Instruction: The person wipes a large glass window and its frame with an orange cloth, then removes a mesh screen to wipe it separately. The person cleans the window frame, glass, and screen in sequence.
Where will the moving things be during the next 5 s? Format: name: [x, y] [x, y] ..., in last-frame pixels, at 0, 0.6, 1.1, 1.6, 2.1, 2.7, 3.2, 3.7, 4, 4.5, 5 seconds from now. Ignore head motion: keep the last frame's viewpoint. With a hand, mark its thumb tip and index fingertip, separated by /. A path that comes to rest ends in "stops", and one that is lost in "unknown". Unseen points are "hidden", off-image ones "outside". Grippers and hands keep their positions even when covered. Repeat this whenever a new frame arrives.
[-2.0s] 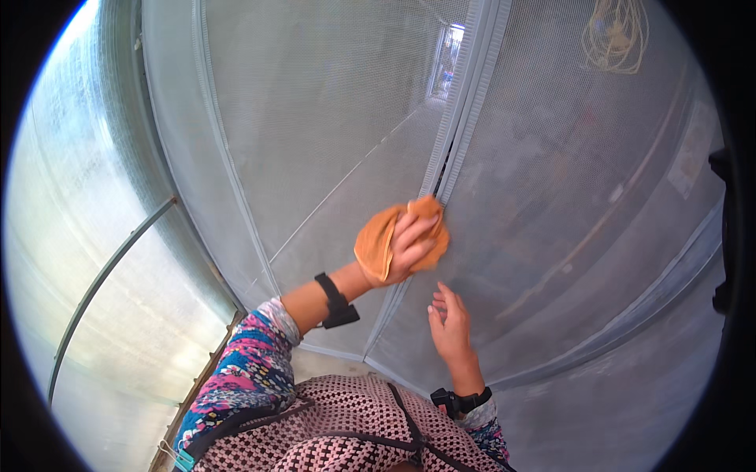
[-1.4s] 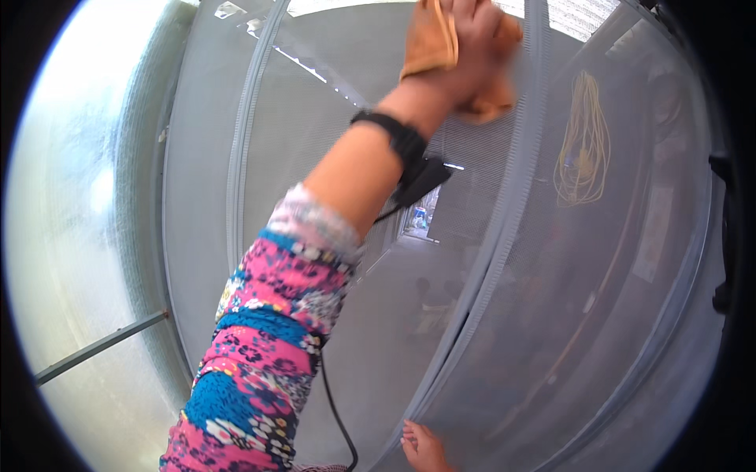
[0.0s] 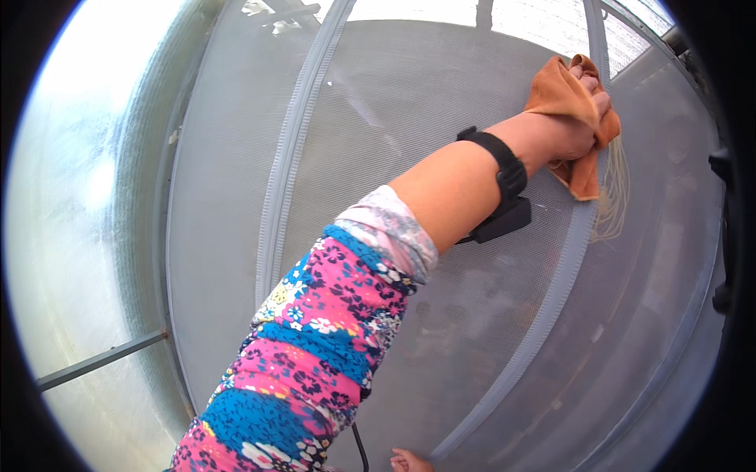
orange cloth: [573, 120] [343, 181] [290, 373] [276, 403] [286, 112] [323, 189] [294, 379] [296, 402] [335, 135] [348, 308] [360, 403]
left hand: [595, 123]/[601, 97] [361, 130]/[355, 97] [307, 370]/[293, 352] [286, 403]/[272, 389] [332, 93]/[324, 58] [392, 165]/[393, 128] [316, 380]/[298, 360] [298, 397]/[287, 386] [384, 106]/[376, 70] unknown
right hand: [392, 464]/[390, 453] [394, 470]/[394, 457] outside outside outside outside outside outside outside outside outside

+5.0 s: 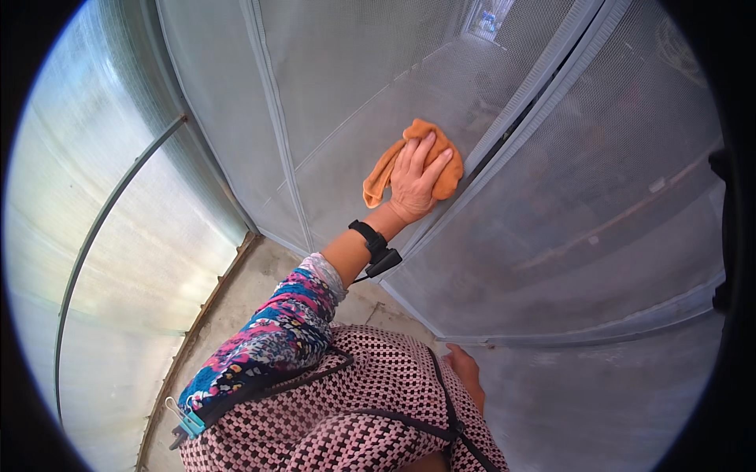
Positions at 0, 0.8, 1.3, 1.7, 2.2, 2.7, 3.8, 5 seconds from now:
orange cloth: [416, 163] [377, 240] [389, 238] [402, 231] [377, 241] [381, 208] [343, 270] outside
left hand: [444, 176]/[450, 150] [369, 204]/[389, 206] [388, 218]/[398, 206] [368, 221]/[390, 208] [354, 206]/[385, 205] [365, 177]/[383, 164] [342, 244]/[346, 233] outside
right hand: [444, 359]/[450, 346] [410, 289]/[412, 266] [430, 219]/[426, 218] [458, 194]/[451, 189] [432, 217]/[431, 200] [387, 246]/[381, 223] [449, 208]/[446, 198] [361, 150]/[360, 153]

